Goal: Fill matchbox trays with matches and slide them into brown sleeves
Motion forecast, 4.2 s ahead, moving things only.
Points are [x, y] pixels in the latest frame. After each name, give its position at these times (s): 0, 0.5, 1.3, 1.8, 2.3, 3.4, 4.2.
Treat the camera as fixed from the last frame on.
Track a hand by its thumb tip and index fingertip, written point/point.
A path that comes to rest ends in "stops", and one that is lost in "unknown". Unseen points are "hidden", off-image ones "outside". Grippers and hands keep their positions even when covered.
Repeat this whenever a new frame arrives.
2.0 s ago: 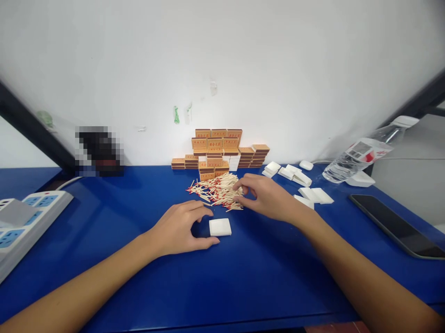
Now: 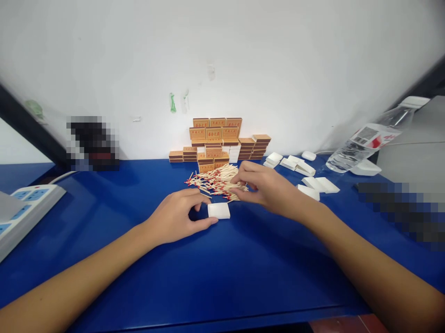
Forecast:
small bunch of red-tipped matches: [233, 187] [218, 207] stops
left hand: [215, 219]/[211, 207] [214, 221]/[211, 208] [209, 213]/[208, 211] [203, 213]/[203, 215] [209, 211]/[209, 210] [213, 219]/[215, 207] [213, 219]/[216, 206]
right hand: [233, 189]/[235, 191] [224, 210]/[221, 205] [238, 213]/[242, 215] [241, 203]/[241, 207] [241, 208]/[239, 211] [228, 206]/[229, 210] [228, 212]/[229, 213]

